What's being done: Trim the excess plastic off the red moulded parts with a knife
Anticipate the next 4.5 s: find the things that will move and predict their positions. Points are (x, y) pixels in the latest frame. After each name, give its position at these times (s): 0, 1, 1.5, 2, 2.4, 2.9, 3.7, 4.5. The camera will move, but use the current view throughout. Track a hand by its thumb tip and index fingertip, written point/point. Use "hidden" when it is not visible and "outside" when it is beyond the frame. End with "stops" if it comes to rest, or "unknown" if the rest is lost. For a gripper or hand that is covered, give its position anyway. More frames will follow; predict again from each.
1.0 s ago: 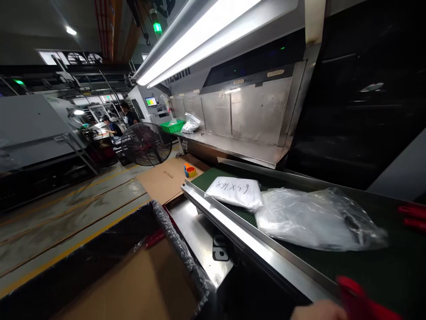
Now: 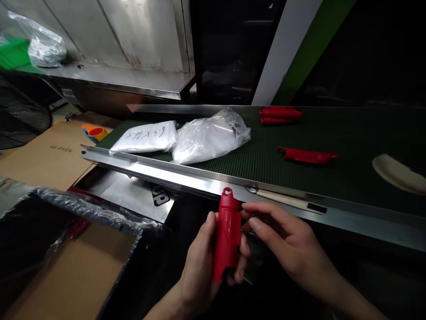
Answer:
red moulded plastic shell: (227, 235) (209, 235) (198, 238) (188, 241) (196, 250) (209, 280) (216, 290) (218, 295)
knife with pale handle: (286, 199) (286, 199) (286, 199) (286, 199) (269, 212) (258, 221) (223, 249) (235, 253)
left hand: (214, 212)/(249, 252) (197, 231)/(209, 215) unknown
right hand: (253, 222)/(242, 211) (240, 264)/(226, 256) unknown

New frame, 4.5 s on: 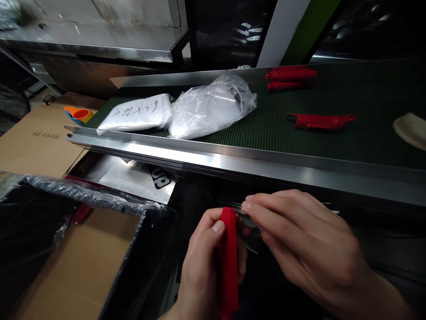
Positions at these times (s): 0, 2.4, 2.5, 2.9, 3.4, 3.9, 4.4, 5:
red moulded plastic shell: (229, 262) (226, 229) (219, 226) (246, 248) (251, 254) (242, 244) (241, 244) (241, 252)
knife with pale handle: (263, 211) hidden (276, 203) (324, 211) (338, 211) (312, 200) (309, 203) (306, 212)
left hand: (221, 217)/(240, 225) (256, 239)/(235, 213) (250, 221)/(230, 213) (279, 235)/(256, 222) (285, 239)/(260, 231) (269, 223)/(250, 219) (269, 226)/(250, 221) (264, 236)/(256, 232)

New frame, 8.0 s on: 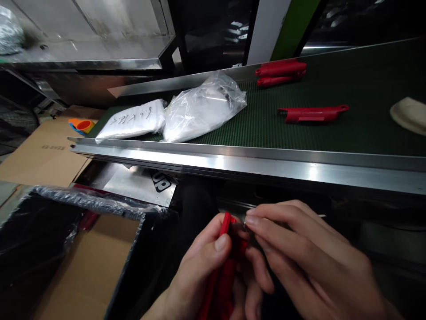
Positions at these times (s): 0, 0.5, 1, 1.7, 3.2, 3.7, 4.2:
red moulded plastic shell: (220, 272) (220, 274) (229, 268) (193, 218) hidden hidden (240, 111)
knife with pale handle: (263, 224) (262, 227) (278, 198) (228, 258) hidden hidden hidden
left hand: (218, 229)/(252, 243) (219, 233)/(252, 240) (226, 247)/(250, 252) (176, 185)/(191, 182) unknown
right hand: (274, 242)/(249, 227) (272, 245)/(245, 233) (280, 221)/(263, 204) (230, 275)/(200, 259) unknown

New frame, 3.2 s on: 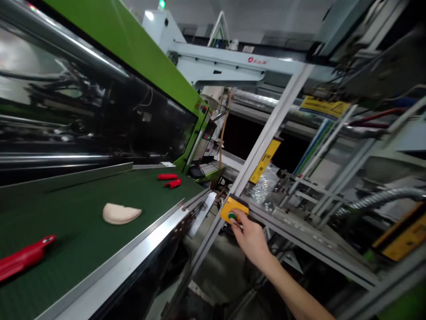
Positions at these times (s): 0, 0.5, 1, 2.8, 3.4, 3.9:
right hand: (232, 221)/(232, 213) (226, 235)/(226, 222) (106, 258)/(95, 255) unknown

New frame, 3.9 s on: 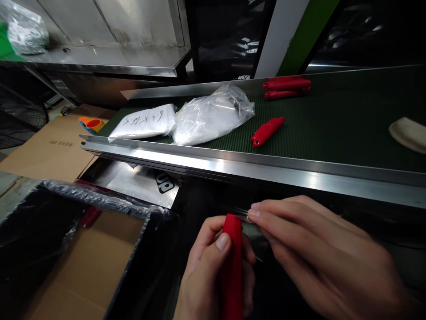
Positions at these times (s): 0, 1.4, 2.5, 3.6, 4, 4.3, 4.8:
red moulded plastic shell: (232, 267) (216, 225) (238, 266) (233, 269) (234, 273) (227, 268) (228, 269)
knife with pale handle: (263, 219) (258, 263) (284, 213) (268, 224) (273, 222) (277, 220) (277, 223)
left hand: (224, 228)/(239, 233) (209, 189)/(218, 195) (263, 245)/(251, 232) (259, 243)/(245, 230) (262, 253)/(249, 241) (252, 240)/(241, 232) (254, 244)/(242, 236)
right hand: (279, 237)/(252, 222) (264, 274)/(243, 252) (253, 217)/(246, 221) (272, 240)/(256, 222) (280, 230)/(263, 214) (276, 239)/(257, 220) (275, 237)/(255, 218)

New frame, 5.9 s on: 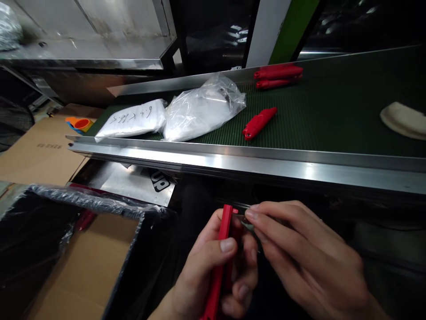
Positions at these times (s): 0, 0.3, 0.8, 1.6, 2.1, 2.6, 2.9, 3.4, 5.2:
red moulded plastic shell: (260, 123) (260, 123) (260, 123) (260, 123) (260, 123) (260, 123) (260, 123) (260, 123) (250, 124)
red moulded plastic shell: (219, 264) (220, 263) (220, 262) (223, 266) (221, 269) (221, 269) (223, 268) (205, 220) hidden
knife with pale handle: (263, 216) (266, 215) (268, 216) (278, 207) (274, 212) (273, 213) (264, 230) (249, 257) (273, 153)
left hand: (230, 237)/(242, 228) (230, 237)/(244, 227) (231, 238)/(244, 229) (232, 250)/(247, 241) (227, 231)/(246, 235) (228, 230)/(248, 236) (221, 227)/(237, 234) (196, 188)/(211, 180) unknown
right hand: (269, 234)/(247, 221) (268, 230)/(247, 217) (270, 231)/(250, 219) (276, 217)/(260, 203) (267, 225)/(248, 217) (266, 227)/(249, 215) (281, 211)/(275, 194) (255, 263)/(231, 256) (244, 116)/(228, 114)

